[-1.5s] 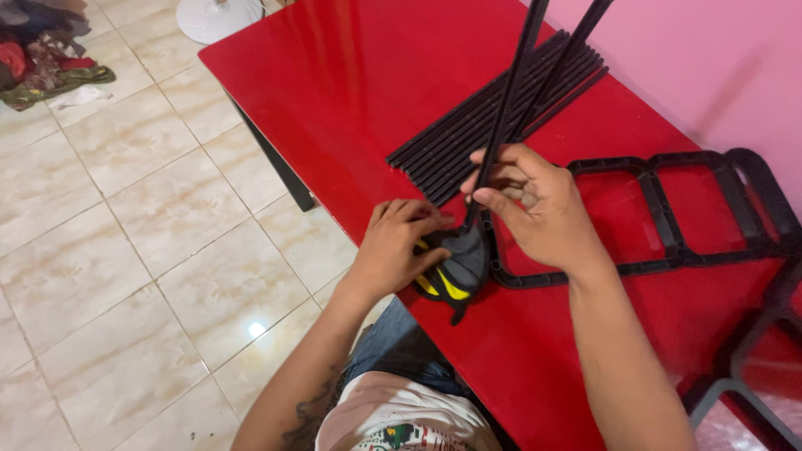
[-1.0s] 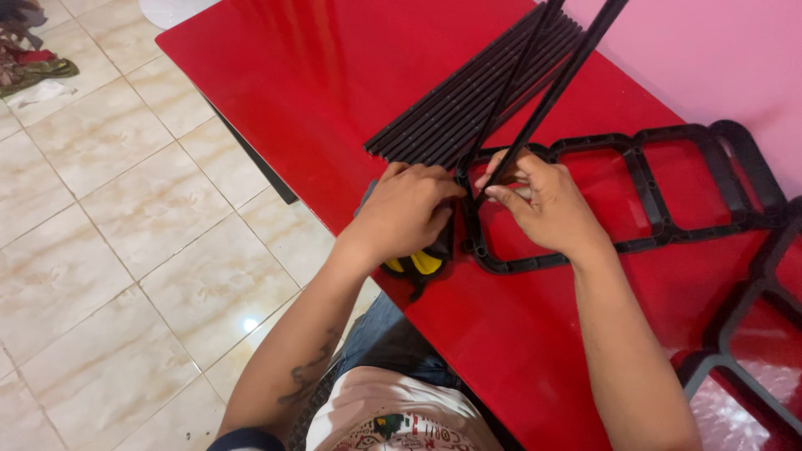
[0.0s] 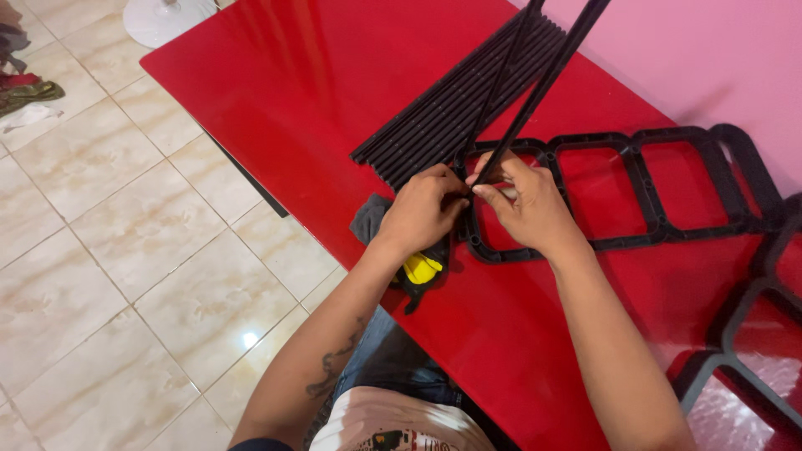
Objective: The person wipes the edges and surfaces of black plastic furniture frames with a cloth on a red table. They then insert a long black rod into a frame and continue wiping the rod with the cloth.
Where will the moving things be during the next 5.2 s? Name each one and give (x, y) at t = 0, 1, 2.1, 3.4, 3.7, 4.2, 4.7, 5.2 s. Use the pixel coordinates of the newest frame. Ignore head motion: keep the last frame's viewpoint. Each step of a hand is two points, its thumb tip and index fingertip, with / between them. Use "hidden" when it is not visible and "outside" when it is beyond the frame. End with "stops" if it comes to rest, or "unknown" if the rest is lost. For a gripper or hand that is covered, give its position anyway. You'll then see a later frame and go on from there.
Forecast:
long black rod: (539, 90) (662, 129) (641, 82) (535, 87) (522, 81) (542, 52) (544, 43) (527, 74)
left hand: (463, 203)/(465, 192) (509, 183)/(544, 140) (547, 121)/(551, 95) (461, 197)/(462, 186) (467, 195)/(460, 187) (467, 195)/(457, 188) (466, 194)/(456, 188) (452, 188)/(459, 179)
right hand: (476, 184)/(479, 167) (630, 224)/(609, 206) (536, 157)/(525, 147) (482, 160)/(483, 153) (476, 155)/(480, 147) (552, 90)/(512, 125) (538, 108)/(510, 138) (534, 102)/(508, 126)

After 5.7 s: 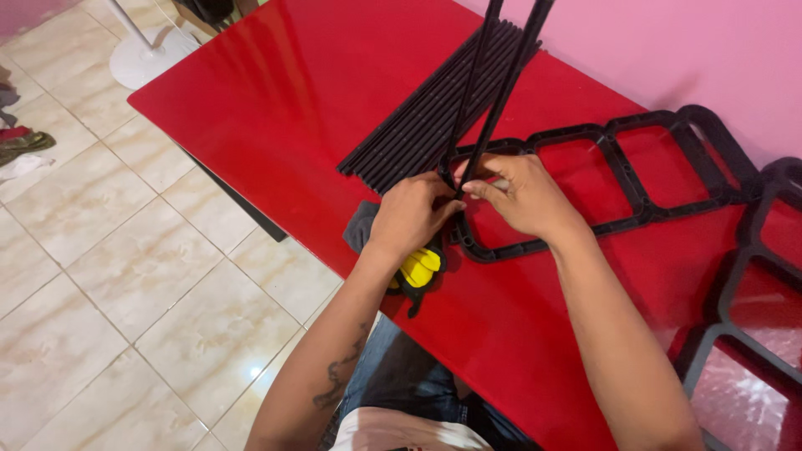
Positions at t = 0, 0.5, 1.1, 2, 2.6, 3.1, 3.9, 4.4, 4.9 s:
long black rod: (505, 90) (517, 74) (543, 18) stops
gray and yellow cloth: (406, 261) (406, 261) (406, 261) (419, 270) (462, 222) (515, 223) (545, 224) (548, 173) (569, 151)
left hand: (460, 205)/(451, 195) (457, 209)/(453, 197) (454, 210)/(453, 202) (421, 248)/(375, 205) (464, 231)/(445, 160) (488, 231)/(481, 183) (511, 205)/(521, 150) (524, 195)/(513, 151) (514, 165)/(519, 100)
right hand: (466, 184)/(459, 169) (461, 184)/(463, 174) (457, 176)/(482, 199) (445, 219)/(491, 243) (469, 218)/(469, 196) (555, 177)/(545, 179) (583, 177)/(566, 187) (545, 160)/(572, 143) (545, 152)/(582, 109)

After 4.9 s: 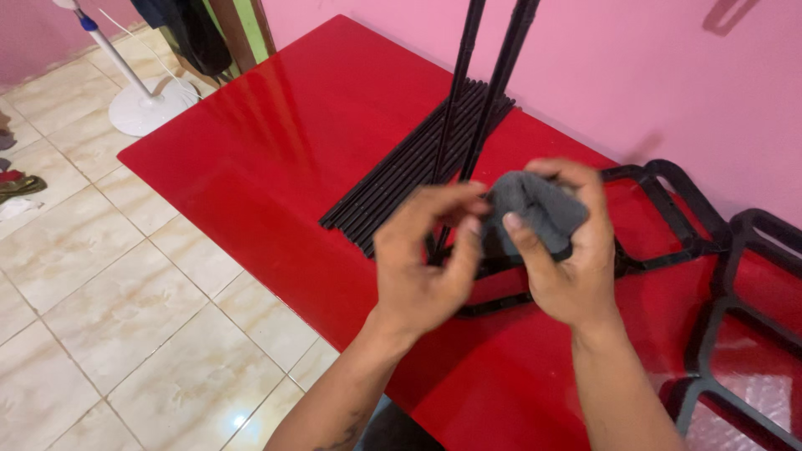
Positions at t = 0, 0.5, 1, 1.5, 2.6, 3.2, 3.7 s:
long black rod: (491, 100) (510, 77) (528, 76) (521, 70) (509, 6) (527, 37) (524, 54)
gray and yellow cloth: (531, 215) (510, 186) (517, 188) (523, 175) (533, 99) (578, 44) outside
left hand: (482, 228)/(482, 174) (466, 182)/(482, 115) (480, 185)/(489, 126) (477, 185)/(485, 128) (482, 118)/(479, 29) (485, 127)/(496, 21) (498, 118)/(502, 10)
right hand: (511, 216)/(541, 178) (493, 166)/(503, 149) (492, 162)/(509, 153) (497, 150)/(515, 141) (509, 69)/(526, 54) outside outside

